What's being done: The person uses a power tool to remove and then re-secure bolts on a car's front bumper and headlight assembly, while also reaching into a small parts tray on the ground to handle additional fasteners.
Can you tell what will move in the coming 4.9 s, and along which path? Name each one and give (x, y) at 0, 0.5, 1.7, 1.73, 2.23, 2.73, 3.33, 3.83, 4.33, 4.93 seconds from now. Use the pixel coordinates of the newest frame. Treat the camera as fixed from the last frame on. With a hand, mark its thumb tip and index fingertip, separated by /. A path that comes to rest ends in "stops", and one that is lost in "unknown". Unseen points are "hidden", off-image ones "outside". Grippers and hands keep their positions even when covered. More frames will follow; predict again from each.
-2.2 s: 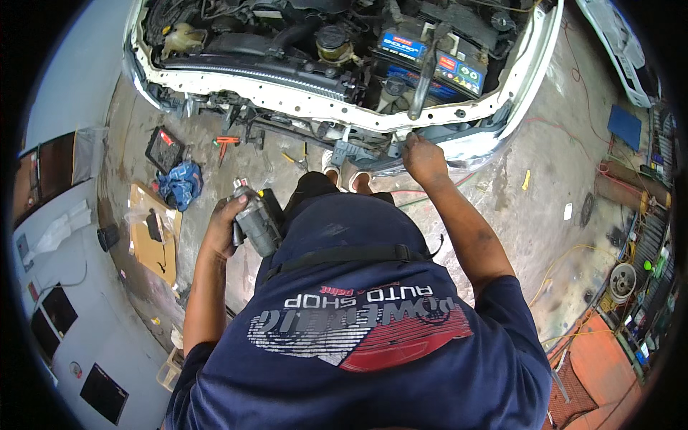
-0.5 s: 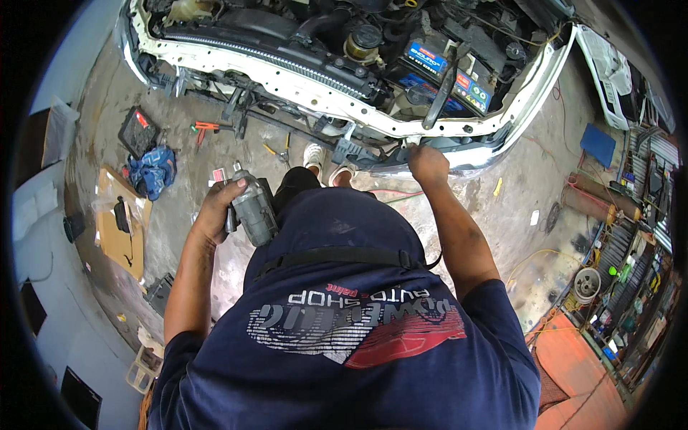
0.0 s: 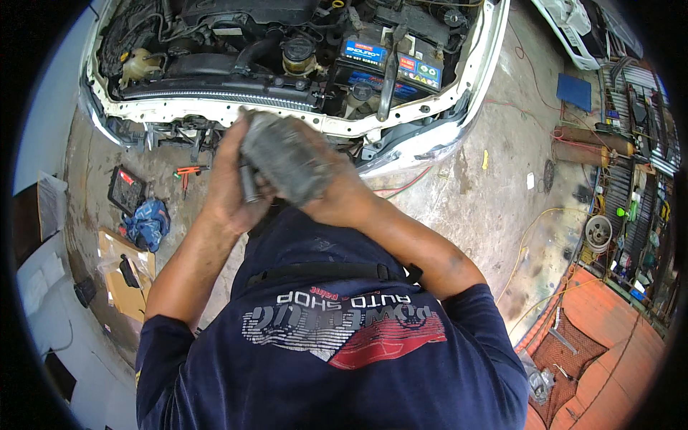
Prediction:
grey cordless impact wrench: (286, 159) (449, 166) (352, 207) (350, 205) (343, 218) (370, 201) (378, 201) (370, 199) (362, 198) (382, 204)
deep metal socket: (248, 183) (277, 175) (305, 123) (307, 124) (325, 148) (326, 118) (334, 109) (342, 123) (342, 130) (372, 139)
socket adapter with screwdriver bit: hidden hidden (301, 142) (307, 149) (316, 165) (335, 140) (339, 141) (339, 143) hidden hidden
left hand: (238, 117)/(270, 124) (280, 142)/(287, 157) (289, 94)/(304, 108) (291, 94)/(305, 109) (309, 109)/(321, 129) (320, 84)/(329, 103) (331, 81)/(340, 98) (336, 93)/(345, 108) (335, 101)/(346, 118) (372, 105)/(375, 129)
right hand: (285, 191)/(291, 122) (433, 179)/(434, 162) (340, 218)/(353, 161) (341, 217)/(353, 160) (366, 215)/(350, 171) (358, 215)/(382, 156) (397, 198)/(386, 153) (400, 194)/(374, 158) (388, 200)/(367, 161) (387, 210)/(399, 166)

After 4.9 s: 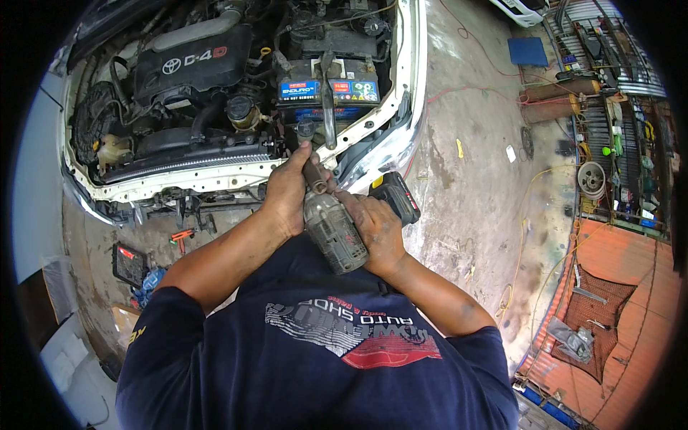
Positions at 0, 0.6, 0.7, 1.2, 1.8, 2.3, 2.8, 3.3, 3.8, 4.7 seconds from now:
grey cordless impact wrench: (337, 231) (382, 220) (393, 218) (389, 184) (368, 164) (366, 163) (365, 165) (365, 168) (366, 164) (356, 173)
deep metal socket: (314, 176) (340, 152) (334, 160) (303, 198) hidden hidden hidden hidden hidden hidden
left hand: (306, 146)/(313, 167) (328, 116)/(339, 132) (327, 122)/(337, 137) (312, 201)/(310, 197) (294, 214)/(288, 207) (318, 204)/(310, 206) (338, 178)/(339, 193) (337, 178)/(335, 182) (337, 177)/(337, 185) (335, 181)/(331, 199)
right hand: (345, 235)/(341, 194) (362, 226)/(363, 198) (372, 228)/(372, 202) (390, 200)/(386, 183) (375, 178)/(373, 166) (373, 174)/(374, 159) (374, 174)/(373, 159) (372, 176)/(371, 160) (374, 175)/(374, 160) (374, 173)/(366, 166)

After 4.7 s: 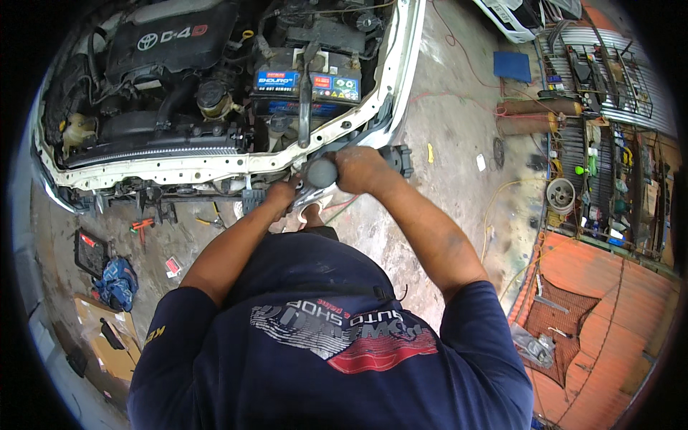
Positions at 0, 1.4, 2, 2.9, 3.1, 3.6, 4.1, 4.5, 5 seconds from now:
grey cordless impact wrench: (325, 172) (429, 173) (442, 174) (451, 174) (450, 173) (450, 176) (446, 166) (370, 151) (189, 247)
deep metal socket: hidden (353, 166) (366, 143) (365, 133) (365, 131) (369, 136) (347, 157) (274, 265) (206, 351)
socket adapter with screwdriver bit: hidden (386, 158) (398, 149) (410, 143) (409, 143) (410, 145) (402, 144) (300, 197) (172, 279)
left hand: (301, 177)/(295, 196) (362, 146)/(368, 153) (371, 119)/(383, 129) (377, 135)/(378, 121) (376, 130)/(376, 118) (379, 131)/(383, 121) (360, 154)/(361, 137) (276, 260)/(266, 233) (204, 347)/(194, 335)
right hand: (345, 174)/(337, 166) (425, 190)/(419, 178) (432, 190)/(431, 178) (440, 189)/(439, 176) (440, 189)/(439, 175) (440, 191)/(438, 176) (438, 184)/(435, 168) (376, 177)/(361, 159) (214, 273)/(197, 255)

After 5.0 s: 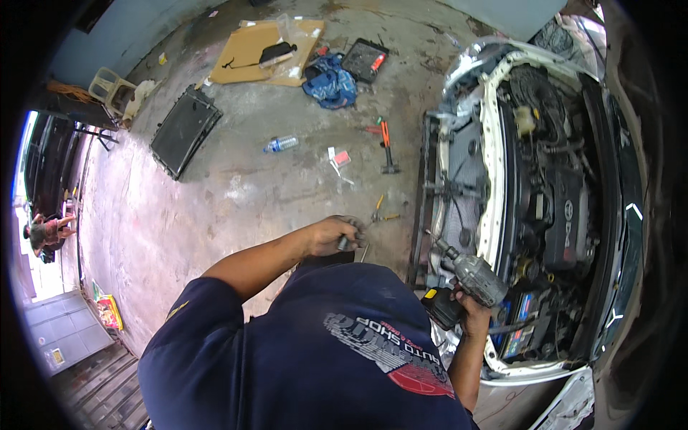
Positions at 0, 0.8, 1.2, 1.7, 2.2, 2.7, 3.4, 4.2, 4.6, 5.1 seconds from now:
grey cordless impact wrench: (476, 283) (408, 100) (387, 94) (387, 108) (389, 106) (390, 103) (391, 111) (391, 103) stops
deep metal socket: (344, 240) (299, 78) hidden hidden hidden hidden hidden hidden hidden hidden
socket adapter with screwdriver bit: (440, 244) (382, 88) (380, 86) (389, 109) (394, 109) (395, 108) (397, 116) (396, 107) stops
left hand: (353, 242)/(364, 232) (305, 72)/(308, 73) (338, 61)/(338, 64) (353, 71)/(351, 73) (347, 74)/(347, 74) (358, 81)/(355, 78) stops
right hand: (456, 298)/(464, 282) (405, 108)/(407, 98) (394, 91)/(394, 97) (387, 111)/(394, 107) (388, 110)/(397, 103) (390, 107)/(398, 101) (390, 115)/(400, 109) (393, 103)/(400, 102) stops

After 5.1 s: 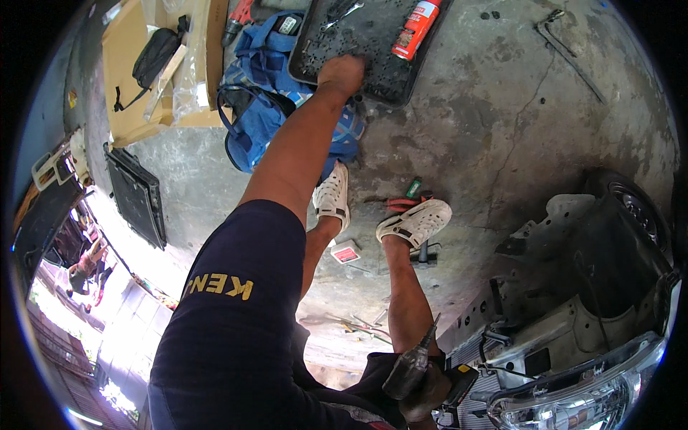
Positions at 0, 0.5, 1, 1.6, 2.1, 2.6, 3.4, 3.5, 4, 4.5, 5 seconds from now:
grey cordless impact wrench: (410, 373) (406, 372) (403, 372) (401, 372) (400, 371) (397, 372) outside outside outside outside outside
deep metal socket: hidden (337, 140) (316, 140) (328, 118) (310, 104) (282, 192) outside outside outside outside outside
socket adapter with screwdriver bit: (431, 333) (426, 331) (423, 331) (422, 330) (422, 329) (419, 327) outside outside outside outside outside
small screw: hidden hidden (335, 113) hidden hidden hidden hidden hidden hidden outside outside
left hand: (358, 75)/(358, 65) (349, 114)/(364, 111) (318, 116)/(348, 103) (336, 82)/(348, 83) (312, 82)/(319, 78) (307, 74)/(311, 76) outside outside outside outside outside
right hand: (405, 374)/(427, 366) (402, 375)/(424, 365) (403, 376)/(425, 366) (404, 373)/(423, 365) (401, 375)/(423, 364) (400, 375)/(422, 363) outside outside outside outside outside

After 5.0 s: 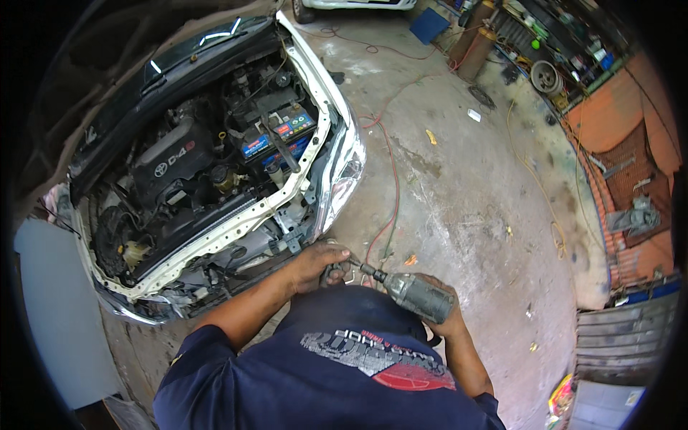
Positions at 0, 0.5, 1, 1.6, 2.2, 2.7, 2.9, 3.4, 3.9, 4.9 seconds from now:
grey cordless impact wrench: (420, 298) (414, 142) (375, 102) (356, 105) (355, 93) stops
deep metal socket: (326, 275) (345, 155) (344, 118) hidden hidden hidden hidden hidden hidden hidden
socket adapter with screwdriver bit: (365, 269) (367, 132) (346, 97) (333, 101) stops
small screw: (349, 259) (357, 134) hidden hidden hidden hidden hidden hidden hidden hidden
left hand: (347, 254)/(350, 264) (351, 129)/(353, 135) (332, 106)/(336, 108) (332, 116)/(337, 117) (337, 111)/(339, 116) (335, 114)/(332, 118) (332, 113)/(329, 110) (336, 116)/(335, 111) stops
right hand: (410, 312)/(412, 281) (415, 152)/(406, 133) (385, 105)/(369, 88) (368, 105)/(354, 91) (362, 96)/(355, 88) (367, 95)/(360, 92) (370, 98)/(362, 95) (368, 101)/(360, 96) (367, 101)/(360, 97) (365, 97)/(355, 90)

